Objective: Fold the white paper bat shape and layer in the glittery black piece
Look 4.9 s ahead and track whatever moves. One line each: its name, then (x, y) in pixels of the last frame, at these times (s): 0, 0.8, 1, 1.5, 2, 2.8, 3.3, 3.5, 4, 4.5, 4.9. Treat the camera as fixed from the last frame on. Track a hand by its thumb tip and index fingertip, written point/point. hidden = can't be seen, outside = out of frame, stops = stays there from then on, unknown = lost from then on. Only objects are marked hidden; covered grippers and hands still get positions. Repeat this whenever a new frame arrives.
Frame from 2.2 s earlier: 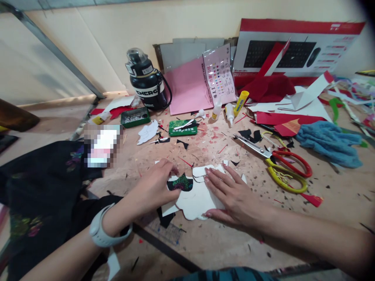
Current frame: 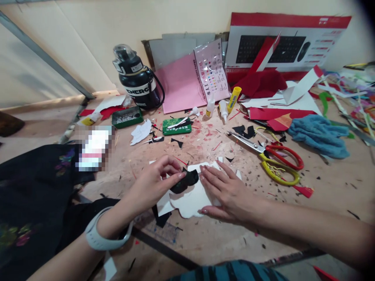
glittery black and green fabric piece: (185, 181) (189, 187) stops
left hand: (187, 174)/(181, 172) (192, 192)/(193, 184) (190, 195)/(193, 187) (187, 195)/(195, 185) (188, 201)/(195, 189) (200, 213)/(199, 188) (201, 218)/(201, 188) (199, 218)/(195, 184) (196, 231)/(196, 195) (195, 237)/(198, 198) (190, 228)/(187, 186)

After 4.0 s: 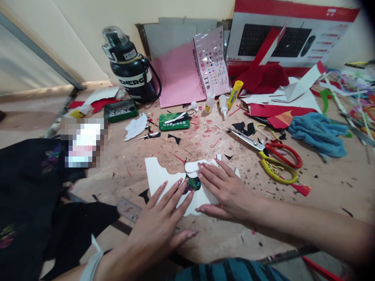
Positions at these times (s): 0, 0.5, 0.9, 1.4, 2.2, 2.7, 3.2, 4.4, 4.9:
left hand: (193, 230)/(194, 193) (192, 235)/(196, 197) (187, 227)/(184, 185) (186, 231)/(185, 188) (189, 240)/(192, 194) (187, 235)/(185, 189) (181, 231)/(188, 187) (193, 240)/(193, 191) (199, 237)/(198, 191)

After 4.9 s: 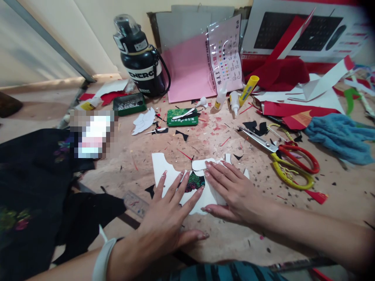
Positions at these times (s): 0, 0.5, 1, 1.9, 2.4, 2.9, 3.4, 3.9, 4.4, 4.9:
left hand: (204, 236)/(205, 190) (204, 235)/(204, 189) (204, 256)/(202, 200) (199, 234)/(200, 190) (195, 232)/(199, 191) (192, 228)/(188, 193) (194, 233)/(190, 199) (189, 220)/(187, 192) (187, 218)/(187, 182) (193, 228)/(195, 187)

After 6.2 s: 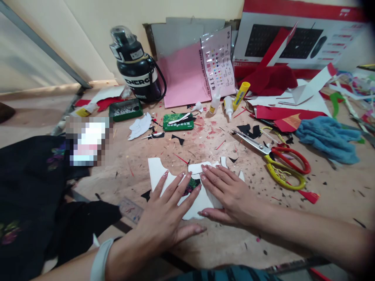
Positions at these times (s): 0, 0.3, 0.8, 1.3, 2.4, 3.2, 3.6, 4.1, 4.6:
glittery black and green fabric piece: (190, 185) (189, 186) (154, 184) hidden hidden hidden hidden (147, 188) (147, 188)
left hand: (202, 228)/(201, 188) (203, 225)/(197, 189) (188, 224)/(182, 188) (176, 202)/(183, 185) (188, 197)/(196, 179) (191, 196)/(197, 187) (191, 196)/(197, 184) (191, 197)/(198, 184) (192, 198)/(198, 180)

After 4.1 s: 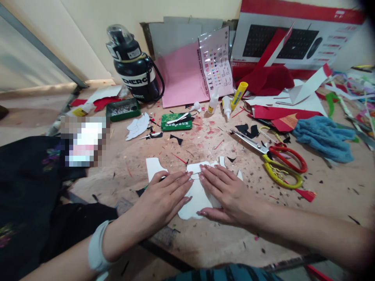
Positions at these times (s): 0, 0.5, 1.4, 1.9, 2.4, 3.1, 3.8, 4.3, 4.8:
small white paper piece: (221, 160) (221, 160) (221, 160) (221, 160) (221, 160) (224, 162) (226, 162) (225, 174) (227, 171)
right hand: (201, 213)/(199, 178) (201, 212)/(199, 178) (202, 212)/(202, 175) (204, 212)/(199, 184) (214, 186)/(209, 174) (225, 162)/(225, 161) (229, 160)/(231, 163) (229, 176)/(225, 169) (228, 173)/(229, 164)

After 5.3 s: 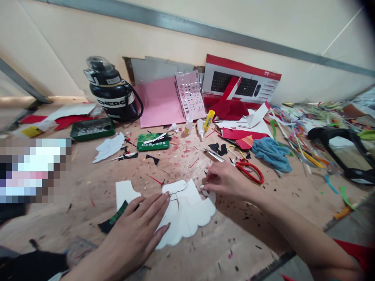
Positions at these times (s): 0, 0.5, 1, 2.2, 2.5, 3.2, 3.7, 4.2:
small white paper piece: (204, 191) (206, 177) (206, 176) (205, 181) (206, 180) (185, 191) (182, 196) (180, 196)
left hand: (167, 224)/(173, 202) (168, 223)/(173, 203) (168, 223)/(173, 203) (172, 227)/(172, 203) (170, 221)/(172, 202) (173, 202)/(173, 200) stops
right hand: (203, 188)/(208, 183) (208, 181)/(207, 177) (209, 180)/(208, 176) (211, 179)/(210, 182) (210, 183)/(206, 181) (191, 197)/(188, 194) (194, 197)/(189, 197) (193, 198)/(189, 199)

